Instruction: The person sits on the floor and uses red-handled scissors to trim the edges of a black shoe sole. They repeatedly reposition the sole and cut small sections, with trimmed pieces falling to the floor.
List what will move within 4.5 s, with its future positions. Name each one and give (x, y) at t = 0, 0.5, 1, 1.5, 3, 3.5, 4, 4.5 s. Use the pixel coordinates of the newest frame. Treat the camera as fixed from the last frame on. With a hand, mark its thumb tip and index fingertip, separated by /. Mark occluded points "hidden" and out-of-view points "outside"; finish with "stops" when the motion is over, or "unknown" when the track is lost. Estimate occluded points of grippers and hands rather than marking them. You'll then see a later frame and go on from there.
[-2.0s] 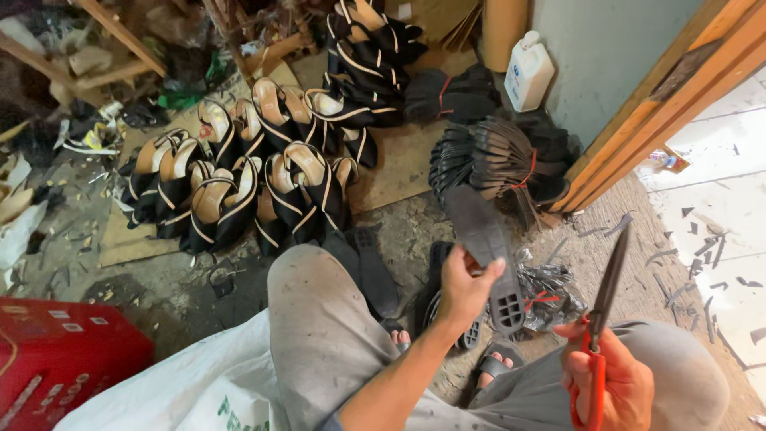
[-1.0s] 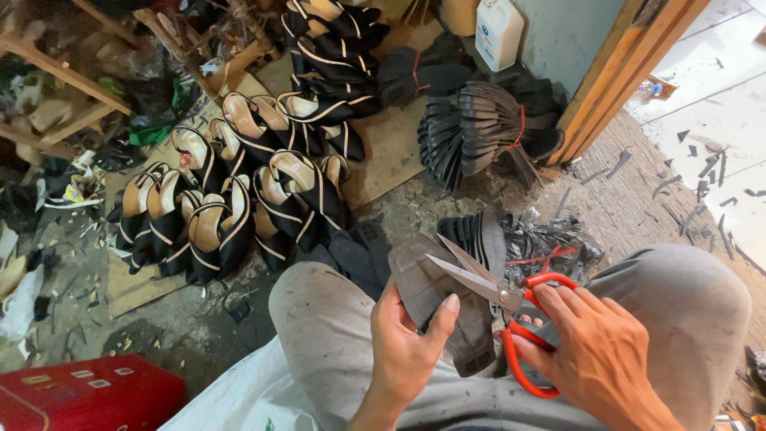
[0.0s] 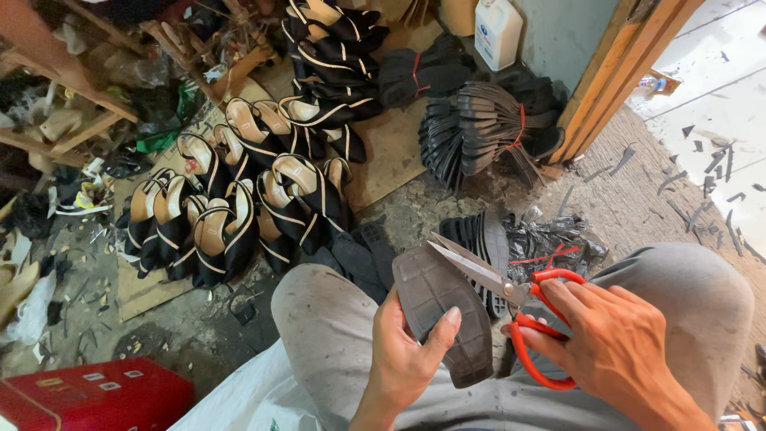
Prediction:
red-handled scissors: (512, 292) (502, 273) (513, 248) (520, 215) (526, 177) (561, 169) (528, 188) (518, 179)
black rubber shoe sole: (442, 309) (432, 284) (422, 262) (421, 232) (413, 194) (414, 100) (373, 123) (399, 142)
left hand: (455, 312)/(442, 286) (440, 286)/(432, 252) (427, 256)/(435, 216) (425, 228)/(439, 180) (423, 183)/(443, 168) (423, 132)/(410, 105) (418, 133)/(348, 99) (435, 159)/(374, 114)
right hand: (518, 328)/(543, 283) (508, 309)/(535, 269) (525, 286)/(545, 240) (533, 253)/(557, 199) (553, 208)/(565, 164) (550, 198)/(565, 193) (530, 223)/(554, 181) (525, 215)/(551, 169)

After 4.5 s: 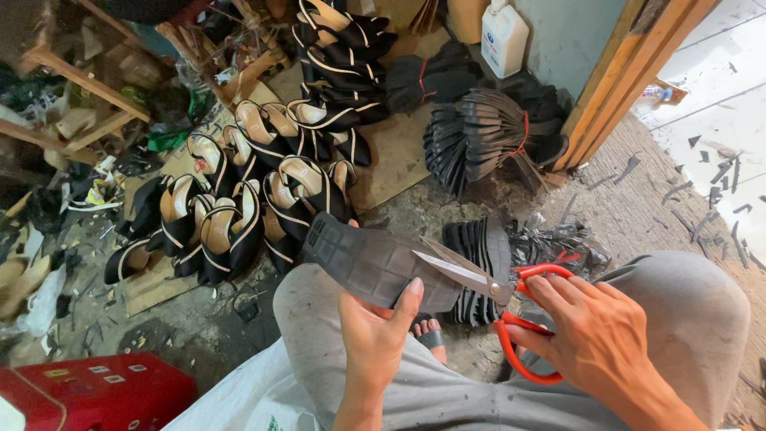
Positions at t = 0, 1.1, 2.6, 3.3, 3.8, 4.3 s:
red-handled scissors: (498, 290) (504, 303) (541, 302) (521, 328) (511, 334) (524, 324)
black rubber shoe sole: (383, 266) (402, 290) (396, 292) (407, 297) (422, 318) (429, 326)
left hand: (418, 287)/(359, 235) (436, 317)/(391, 253) (397, 303)/(382, 273) (415, 310)/(364, 277) (429, 330)/(361, 284) (426, 329)/(376, 295)
right hand: (506, 327)/(528, 281) (512, 341)/(539, 299) (532, 342)/(563, 313) (530, 369)/(550, 322) (519, 376)/(540, 324) (524, 367)/(552, 331)

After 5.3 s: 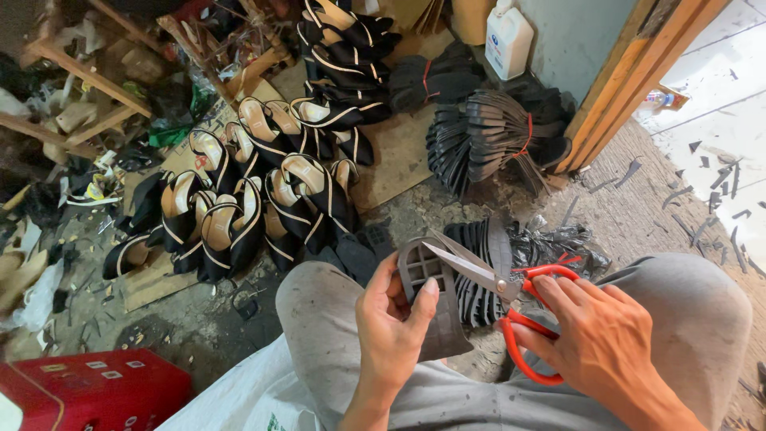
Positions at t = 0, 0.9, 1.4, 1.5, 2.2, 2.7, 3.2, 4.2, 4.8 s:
red-handled scissors: (505, 286) (540, 291) (542, 290) (551, 285) (537, 290) (494, 296) (506, 297) (503, 294) (510, 301)
black rubber shoe sole: (433, 299) (423, 307) (434, 314) (428, 316) (408, 247) (355, 279) (354, 277) (372, 257) (379, 246)
left hand: (431, 282)/(419, 253) (431, 295)/(443, 258) (444, 305)/(460, 266) (443, 306)/(460, 272) (423, 265)/(405, 235) (423, 278)/(351, 260) (408, 277)/(350, 258) (417, 278)/(377, 247) (414, 278)/(383, 230)
right hand: (515, 327)/(538, 286) (564, 329)/(583, 285) (563, 328)/(583, 282) (577, 324)/(593, 276) (525, 320)/(553, 306) (482, 327)/(518, 294) (493, 330)/(522, 303) (498, 331)/(530, 295) (521, 341)/(538, 299)

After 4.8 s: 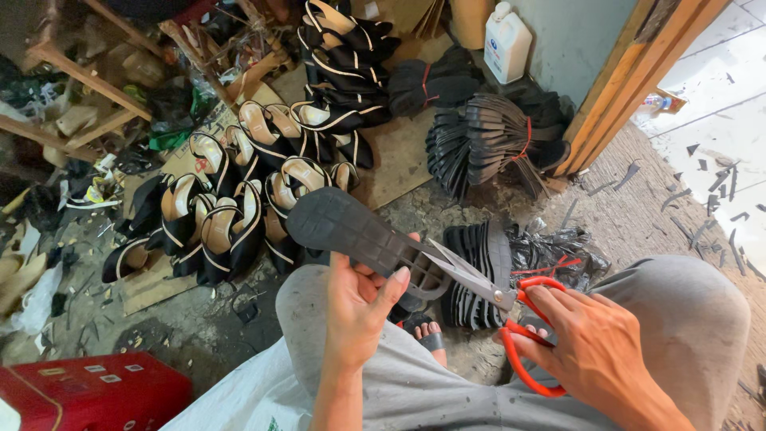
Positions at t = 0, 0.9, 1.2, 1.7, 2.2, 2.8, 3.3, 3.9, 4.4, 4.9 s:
red-handled scissors: (503, 298) (516, 309) (503, 306) (500, 308) (511, 310) (494, 309) (492, 308) (512, 302) (498, 295) (500, 292)
black rubber shoe sole: (369, 242) (365, 294) (381, 322) (387, 329) (384, 262) (389, 265) (383, 265) (390, 263) (429, 290) (428, 309)
left hand: (404, 274)/(373, 225) (413, 296)/(304, 278) (425, 307)/(352, 306) (430, 311)/(351, 302) (393, 275)/(387, 260) (415, 284)/(393, 260) (418, 290)/(396, 264) (405, 279)/(399, 280) (439, 305)/(432, 289) (433, 316)/(431, 292)
right hand: (514, 338)/(531, 296) (503, 335)/(524, 320) (490, 342)/(513, 300) (489, 339)/(511, 308) (507, 346)/(532, 315) (498, 346)/(522, 302) (499, 345)/(521, 307) (505, 335)/(530, 302) (501, 332)/(528, 295) (506, 332)/(531, 295)

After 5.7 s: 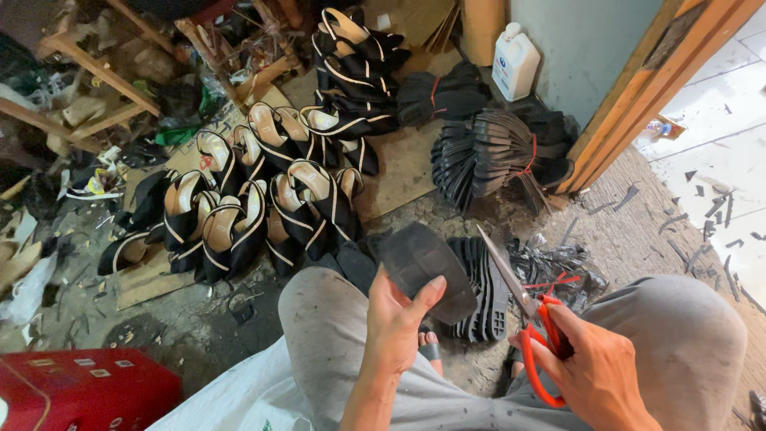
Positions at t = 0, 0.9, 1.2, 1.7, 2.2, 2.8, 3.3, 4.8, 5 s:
red-handled scissors: (531, 309) (494, 315) (488, 315) (525, 291) (515, 120) (437, 293) (452, 364) outside outside
black rubber shoe sole: (427, 271) (323, 272) hidden (123, 273) hidden hidden hidden hidden hidden
black rubber shoe sole: (497, 287) (497, 287) (497, 287) (497, 287) (497, 287) (316, 342) outside hidden hidden
left hand: (441, 285)/(426, 258) (427, 291)/(396, 256) (416, 293)/(384, 254) (346, 288)/(315, 248) (320, 215)/(302, 169) (366, 380)/(348, 294) (66, 368)/(129, 301) outside outside
right hand: (519, 338)/(545, 315) (495, 350)/(525, 313) (492, 351)/(524, 316) (505, 329)/(544, 313) (505, 141)/(456, 200) (399, 323)/(382, 311) outside/(424, 374) outside outside

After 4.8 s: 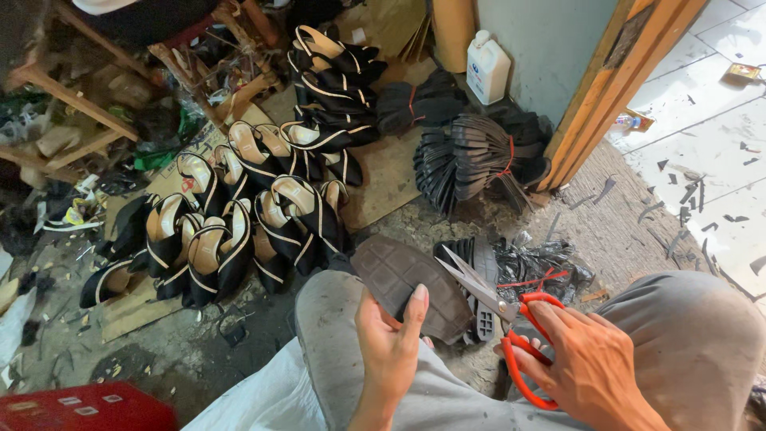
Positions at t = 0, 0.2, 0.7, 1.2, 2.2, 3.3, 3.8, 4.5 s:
red-handled scissors: (506, 311) (501, 307) (489, 306) (492, 304) (499, 298) (504, 308) (514, 295) (536, 291)
black rubber shoe sole: (412, 287) (417, 297) (419, 301) (426, 305) (442, 308) (444, 299) (448, 305) (453, 313)
left hand: (422, 293)/(413, 285) (417, 290)/(407, 283) (424, 298)/(412, 288) (431, 297)/(419, 286) (448, 303)/(438, 278) (438, 285)/(437, 271) (445, 292)/(446, 274) (455, 305)/(462, 267)
right hand: (510, 347)/(530, 306) (503, 343)/(523, 295) (495, 343)/(515, 296) (493, 340)/(517, 298) (503, 335)/(522, 296) (505, 341)/(529, 303) (516, 331)/(542, 292) (552, 330)/(569, 281)

